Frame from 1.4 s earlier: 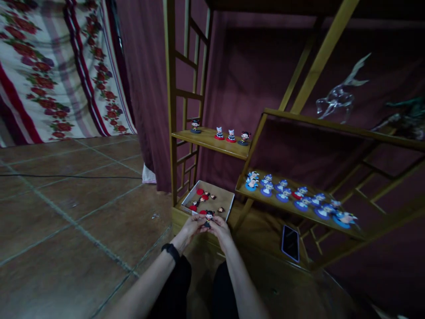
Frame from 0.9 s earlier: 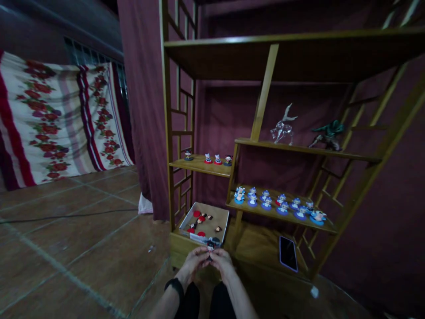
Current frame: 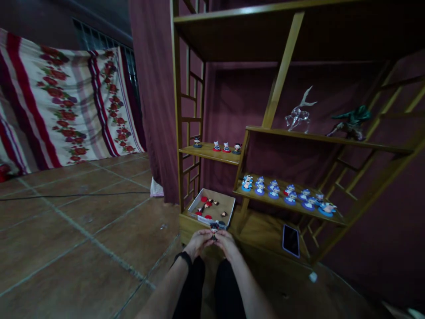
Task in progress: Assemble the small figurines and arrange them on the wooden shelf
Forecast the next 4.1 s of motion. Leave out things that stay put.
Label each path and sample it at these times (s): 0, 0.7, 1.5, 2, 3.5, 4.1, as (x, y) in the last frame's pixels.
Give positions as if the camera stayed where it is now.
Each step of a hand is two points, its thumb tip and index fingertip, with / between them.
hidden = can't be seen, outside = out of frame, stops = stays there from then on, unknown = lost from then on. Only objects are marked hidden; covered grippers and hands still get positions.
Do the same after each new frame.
black-haired figurine on dark base: (214, 230) (216, 230) (218, 233) (221, 235) (220, 235) (216, 230)

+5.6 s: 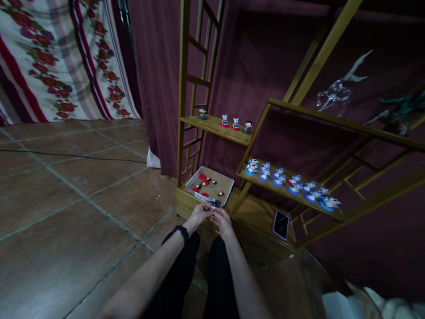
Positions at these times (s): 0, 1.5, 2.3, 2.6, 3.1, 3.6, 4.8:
black-haired figurine on dark base: (214, 206) (209, 177) (239, 129) (241, 130) (242, 130) stops
left hand: (216, 213)/(213, 209) (213, 181)/(209, 179) (244, 134)/(241, 133) (246, 134)/(242, 134) unknown
right hand: (214, 212)/(215, 211) (219, 211)/(216, 208) (221, 210)/(219, 207) (222, 210)/(219, 207) (221, 210)/(219, 208) (222, 211)/(220, 208) (217, 199)/(215, 199)

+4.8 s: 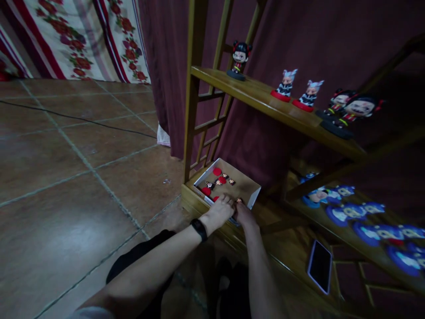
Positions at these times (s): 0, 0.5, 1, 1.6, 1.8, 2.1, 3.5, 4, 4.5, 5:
black-haired figurine with red ribbons: (211, 185) (211, 185) (211, 185) (211, 185) (211, 185) (211, 185) (211, 185) (221, 180) (248, 192) (243, 187)
dark round figurine base: hidden hidden (233, 199) (222, 189) (219, 185) (212, 181) (207, 172) (209, 174) (216, 180) (226, 185)
right hand: (235, 211)/(231, 209) (235, 209)/(233, 205) (236, 197)/(235, 195) (246, 194)/(243, 192) (246, 194)/(242, 192) (245, 194)/(241, 192) (217, 185)/(213, 181) (219, 182)/(219, 179) (253, 188)/(250, 186) (241, 186)/(244, 181)

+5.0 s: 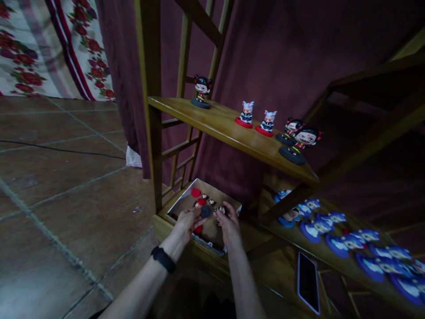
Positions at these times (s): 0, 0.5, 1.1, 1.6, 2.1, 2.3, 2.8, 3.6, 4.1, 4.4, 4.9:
black-haired figurine with red ribbons: (222, 211) (204, 211) (184, 214) (180, 218) (180, 220) (180, 222) (190, 215) (182, 223) (187, 228) (198, 222) (197, 220)
dark round figurine base: (205, 211) (206, 212) (204, 216) (203, 218) (201, 220) (202, 223) (202, 217) (202, 219) (202, 224) (204, 221) (202, 219)
left hand: (203, 212)/(203, 208) (205, 211)/(205, 209) (205, 209)/(202, 213) (206, 208)/(202, 214) (204, 212)/(202, 215) (207, 216)/(203, 216) (203, 211)/(200, 212) (203, 212)/(201, 215) (205, 218)/(202, 219) (205, 216)/(203, 217) (205, 212)/(202, 214)
right hand: (220, 211)/(224, 203) (213, 213)/(219, 202) (212, 214)/(210, 202) (209, 217)/(208, 206) (208, 220)/(206, 208) (209, 221)/(206, 209) (207, 216)/(212, 204) (206, 218)/(208, 211) (206, 222)/(207, 215) (207, 219)/(209, 213) (206, 215)/(208, 210)

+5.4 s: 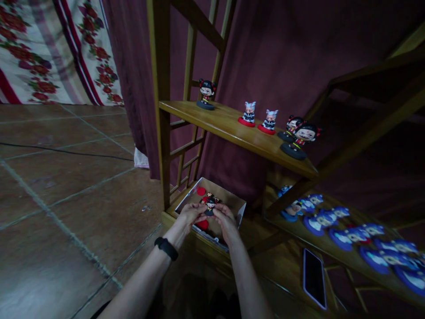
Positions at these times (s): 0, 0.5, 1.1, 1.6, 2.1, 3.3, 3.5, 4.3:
dark round figurine base: (209, 214) (210, 213) (209, 215) (213, 199) (217, 198) (211, 212) stops
left hand: (210, 206)/(208, 208) (213, 208)/(212, 207) (214, 207)/(211, 209) (215, 205)/(214, 198) (216, 204)/(216, 196) (213, 206)/(211, 205) (214, 207)/(210, 206) (211, 207)/(208, 206)

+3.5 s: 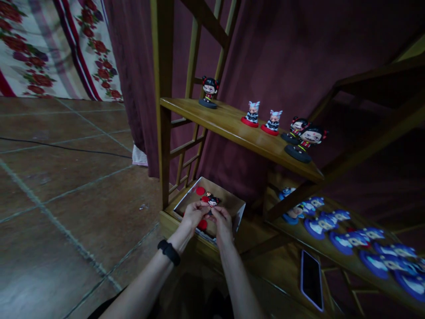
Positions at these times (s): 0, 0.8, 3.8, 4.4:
black-haired figurine with red ribbons: (212, 203) (210, 205) (222, 205) (212, 206)
left hand: (213, 207)/(210, 207) (210, 208)/(207, 206) (227, 222)/(229, 222) (211, 208)/(208, 205)

